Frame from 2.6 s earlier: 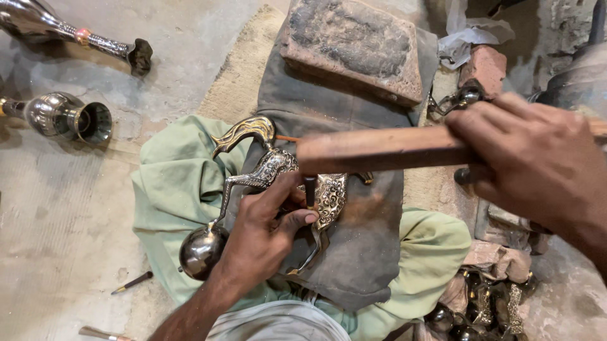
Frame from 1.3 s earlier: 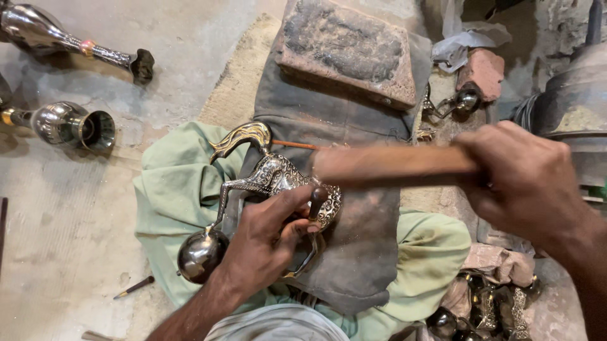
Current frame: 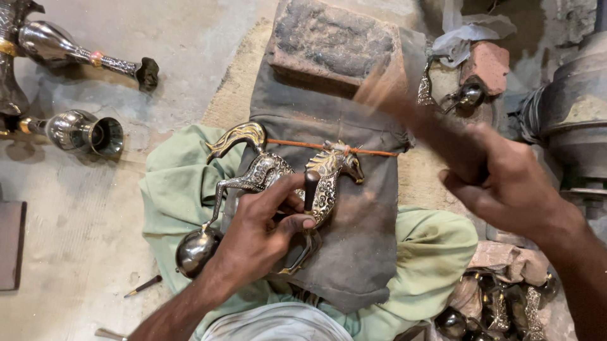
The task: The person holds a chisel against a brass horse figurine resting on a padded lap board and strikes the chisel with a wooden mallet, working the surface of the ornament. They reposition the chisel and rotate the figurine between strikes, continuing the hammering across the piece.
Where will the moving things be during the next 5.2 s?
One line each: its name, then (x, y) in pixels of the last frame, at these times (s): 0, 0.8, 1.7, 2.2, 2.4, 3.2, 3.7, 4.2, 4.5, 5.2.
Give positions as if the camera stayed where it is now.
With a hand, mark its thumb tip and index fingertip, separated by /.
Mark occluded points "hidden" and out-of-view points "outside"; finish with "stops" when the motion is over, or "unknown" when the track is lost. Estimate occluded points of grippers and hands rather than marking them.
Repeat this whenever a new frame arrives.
wooden mallet stick: (436, 134) (406, 172) (412, 150) (409, 188) (440, 151) (409, 189) (411, 195) (428, 176) (449, 170) (409, 176)
dark metal chisel: (310, 192) (316, 202) (324, 201) (328, 206) (328, 205) (336, 206) (334, 209) (334, 208) (333, 209) (303, 209)
left hand: (311, 222)/(312, 181) (315, 226)/(314, 181) (318, 230)/(321, 191) (318, 231)/(329, 189) (321, 232)/(329, 190) (321, 230)/(334, 190) (320, 234)/(333, 195) (319, 237)/(333, 196) (322, 239)/(332, 196) (308, 237)/(298, 195)
right hand: (445, 176)/(455, 145) (450, 188)/(441, 158) (444, 197)/(440, 174) (451, 205)/(442, 178) (433, 206)/(442, 161) (445, 217)/(435, 190) (444, 217)/(439, 196) (441, 213)/(443, 185) (440, 212)/(450, 181) (441, 208)/(440, 166)

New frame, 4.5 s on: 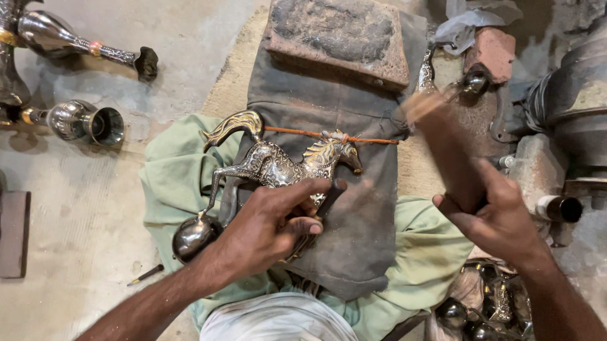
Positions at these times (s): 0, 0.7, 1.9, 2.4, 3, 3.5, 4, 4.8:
wooden mallet stick: (451, 159) (409, 166) (421, 151) (410, 151) (422, 122) (421, 130) (420, 140) (411, 160)
dark metal chisel: (330, 198) (300, 198) (309, 190) (309, 188) (309, 188) (309, 191) (308, 199) (313, 204)
left hand: (318, 228)/(329, 185) (305, 226)/(295, 184) (303, 218)/(302, 178) (305, 216)/(304, 176) (302, 217)/(305, 175) (297, 221)/(304, 176) (295, 227)/(301, 187) (295, 231)/(306, 194)
right hand: (440, 202)/(452, 170) (441, 197)/(441, 155) (452, 167)/(437, 129) (444, 168)/(437, 132) (433, 166)/(441, 140) (432, 172)/(441, 146) (433, 185)/(436, 144) (436, 201)/(430, 154)

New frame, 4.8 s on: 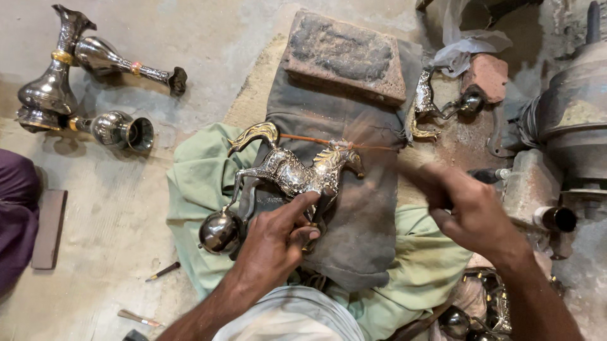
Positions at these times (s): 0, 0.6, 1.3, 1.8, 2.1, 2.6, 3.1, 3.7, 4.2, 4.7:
wooden mallet stick: (413, 170) (410, 187) (407, 195) (406, 213) (429, 223) (425, 268) (450, 260) (452, 280) (474, 274) (448, 269)
dark metal chisel: (322, 207) (322, 208) (324, 213) (327, 220) (313, 202) (367, 220) stops
left hand: (306, 231)/(317, 197) (295, 233)/(316, 196) (295, 239)/(318, 202) (307, 243)/(325, 212) (315, 216)/(330, 175) (335, 220)/(370, 209) (332, 222)/(363, 210) (332, 220)/(365, 215) (332, 219)/(366, 213) (333, 216)/(370, 212)
right hand: (436, 209)/(429, 165) (443, 206)/(431, 168) (442, 218)/(429, 184) (441, 236)/(431, 201) (411, 264)/(430, 245) (401, 301)/(427, 279) (415, 283)/(435, 273) (423, 293)/(460, 265) (428, 290)/(473, 265) (423, 295)/(463, 267)

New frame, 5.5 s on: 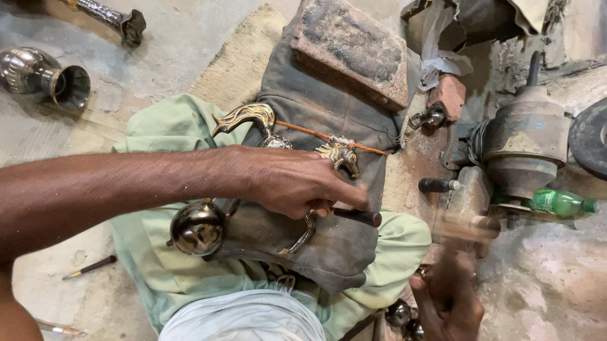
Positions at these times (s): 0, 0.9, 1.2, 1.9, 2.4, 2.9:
wooden mallet stick: (455, 265) (500, 229) (441, 232) (448, 235) (486, 236) (415, 227)
dark metal chisel: (357, 215) (346, 197) (346, 196) stops
left hand: (320, 213)/(364, 210) (300, 197)/(361, 188) (312, 200)/(358, 191) (307, 194)/(358, 189) (313, 194)/(359, 187) (307, 192)/(359, 185)
right hand: (416, 280)/(453, 249) (448, 276)/(477, 233) (452, 271)/(475, 235) (445, 273)/(473, 237) (431, 259)/(458, 242) (415, 259)/(441, 228)

